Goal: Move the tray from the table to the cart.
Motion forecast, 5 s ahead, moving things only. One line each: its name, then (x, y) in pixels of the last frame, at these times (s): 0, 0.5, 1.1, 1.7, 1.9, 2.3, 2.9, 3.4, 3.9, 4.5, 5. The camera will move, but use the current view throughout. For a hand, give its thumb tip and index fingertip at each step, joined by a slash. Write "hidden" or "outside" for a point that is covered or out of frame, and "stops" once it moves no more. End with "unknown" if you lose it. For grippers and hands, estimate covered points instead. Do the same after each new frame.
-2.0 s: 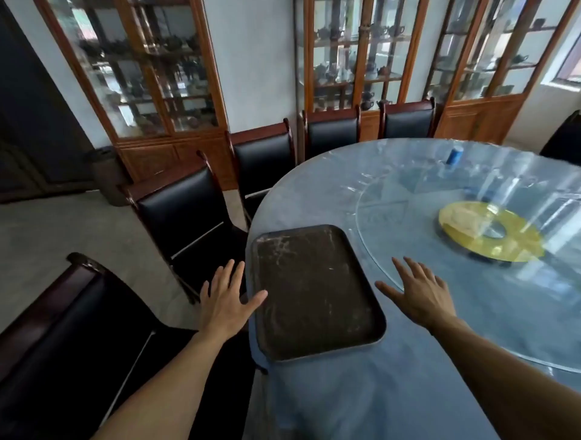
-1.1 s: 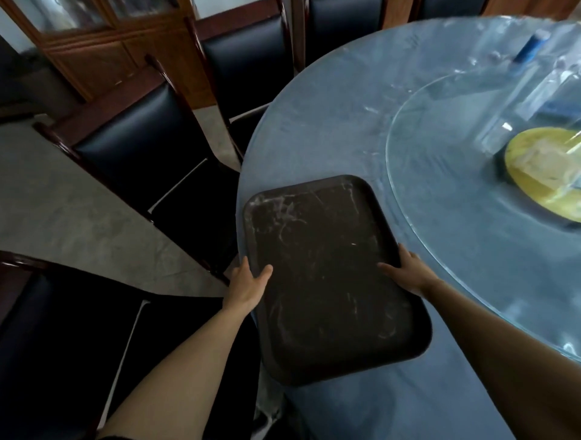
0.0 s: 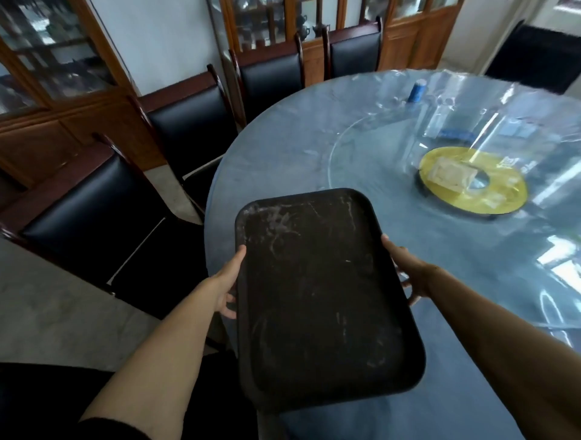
dark brown serving tray: (320, 289) (394, 286) outside hidden hidden hidden hidden hidden hidden hidden hidden
left hand: (247, 243)/(244, 272) (330, 211)/(327, 243) outside/(545, 327) unknown
right hand: (382, 234)/(389, 252) (517, 247)/(494, 274) outside unknown

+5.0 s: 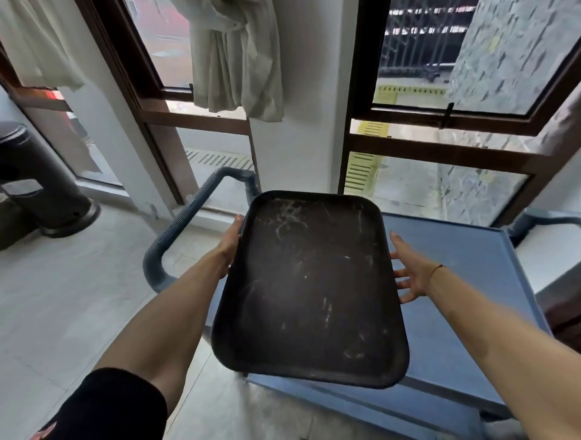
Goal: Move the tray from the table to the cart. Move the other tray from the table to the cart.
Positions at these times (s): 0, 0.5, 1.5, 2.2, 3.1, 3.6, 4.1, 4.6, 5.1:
dark brown serving tray: (313, 278) (290, 278) (283, 279) (263, 262) stops
left hand: (239, 214)/(262, 238) (239, 217)/(256, 240) (248, 218)/(239, 229) (473, 268)/(454, 246) unknown
right hand: (386, 229)/(376, 263) (349, 238)/(337, 265) (355, 253)/(355, 268) outside unknown

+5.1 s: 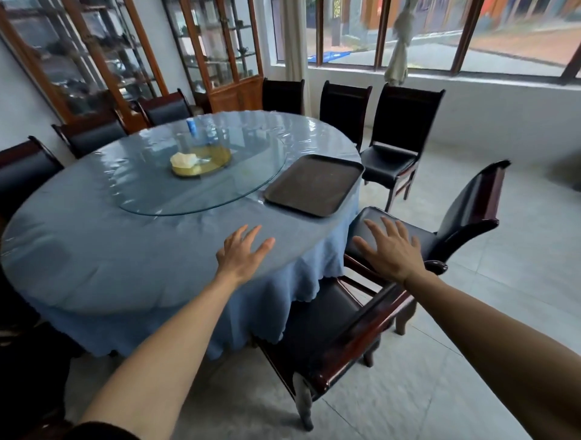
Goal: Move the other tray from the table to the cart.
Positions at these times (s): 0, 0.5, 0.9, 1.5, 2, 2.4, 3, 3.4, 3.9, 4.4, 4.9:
dark brown serving tray: (315, 183) (315, 183) (315, 183) (314, 184) (318, 189) (316, 189) (311, 176) (322, 171) (411, 200) outside hidden
left hand: (269, 238)/(258, 225) (259, 184)/(256, 183) (267, 174)/(264, 172) (285, 165)/(284, 173) (292, 160)/(292, 172) (293, 158)/(291, 174) (287, 143)/(281, 157) (296, 126)/(288, 148) (371, 114)/(357, 158) outside/(561, 248) unknown
right hand: (354, 235)/(365, 218) (321, 187)/(336, 181) (323, 176)/(339, 174) (332, 182)/(345, 186) (341, 176)/(356, 185) (343, 170)/(340, 184) (344, 152)/(342, 172) (372, 143)/(365, 165) (547, 173)/(508, 211) unknown

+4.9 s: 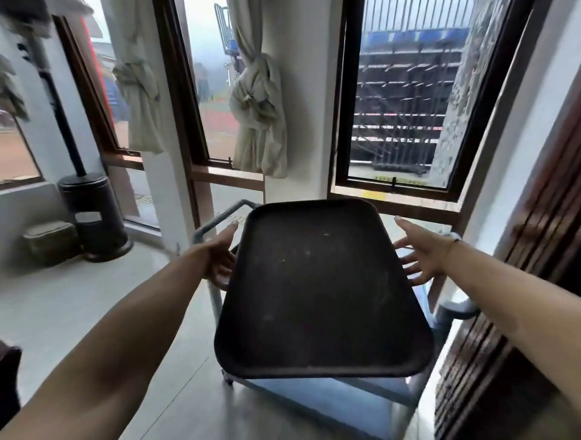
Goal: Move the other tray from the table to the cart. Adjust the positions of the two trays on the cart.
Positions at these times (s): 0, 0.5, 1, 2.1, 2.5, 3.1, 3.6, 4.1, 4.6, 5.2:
dark brown serving tray: (320, 279) (353, 265) (364, 259) (372, 280) (372, 287) (373, 289) (373, 285) stops
left hand: (241, 223)/(244, 264) (301, 211)/(294, 249) (325, 212)/(316, 239) (340, 240)/(335, 262) (341, 244)/(333, 264) (340, 246)/(334, 264) (333, 242)/(324, 252) (290, 234)/(287, 241) (253, 246)/(253, 250) (237, 286)/(250, 269)
right hand: (392, 218)/(386, 252) (423, 222)/(419, 252) (421, 225)/(420, 253) (415, 254)/(410, 273) (419, 262)/(425, 282) (415, 265)/(420, 282) (401, 257)/(410, 262) (336, 242)/(344, 244) (275, 252)/(285, 250) (245, 283)/(258, 272)

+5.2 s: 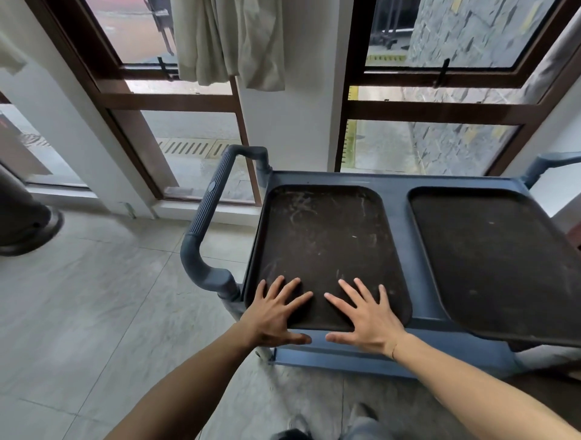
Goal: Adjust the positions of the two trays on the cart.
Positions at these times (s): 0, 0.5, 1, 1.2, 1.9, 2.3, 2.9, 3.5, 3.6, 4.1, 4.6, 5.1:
dark brown serving tray: (326, 250) (325, 241) (321, 233) stops
dark brown serving tray: (499, 256) (499, 256) (499, 256) (499, 256) (499, 256) (499, 256) (499, 256) (499, 256) (494, 256) (498, 254) (495, 244) (495, 242)
left hand: (310, 339)/(311, 291) (306, 315)/(310, 278) (301, 308)/(305, 273) (300, 316)/(305, 275) (298, 322)/(307, 280) (330, 302)/(329, 265) (468, 304)/(448, 264) (526, 329)/(491, 287) (527, 336)/(492, 291) (525, 335)/(493, 290) (518, 320)/(489, 281) (513, 311)/(487, 273)
right hand: (327, 335)/(327, 292) (321, 315)/(320, 280) (315, 309)/(316, 275) (317, 313)/(314, 278) (320, 315)/(314, 287) (354, 295)/(352, 268) (518, 291)/(495, 260) (578, 323)/(546, 291) (576, 328)/(544, 296) (571, 337)/(544, 295) (560, 323)/(536, 285) (550, 324)/(530, 286)

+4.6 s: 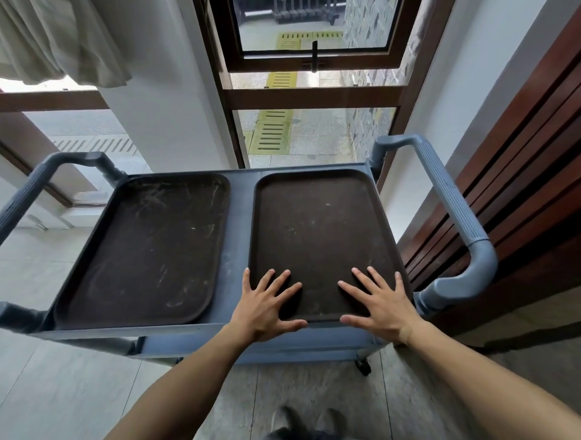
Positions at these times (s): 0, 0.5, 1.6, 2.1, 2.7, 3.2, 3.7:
dark brown serving tray: (323, 239) (322, 236) (323, 237) (324, 239) (321, 240) (323, 240) (313, 250)
left hand: (305, 320)/(299, 279) (308, 309)/(302, 271) (311, 325)/(314, 292) (310, 327)/(312, 294) (278, 333)/(291, 321) (286, 323)/(292, 314) (243, 319)/(242, 292)
right hand: (343, 317)/(341, 278) (339, 318)/(335, 280) (349, 323)/(337, 297) (348, 325)/(338, 299) (373, 325)/(364, 313) (369, 326)/(365, 313) (307, 312)/(311, 288)

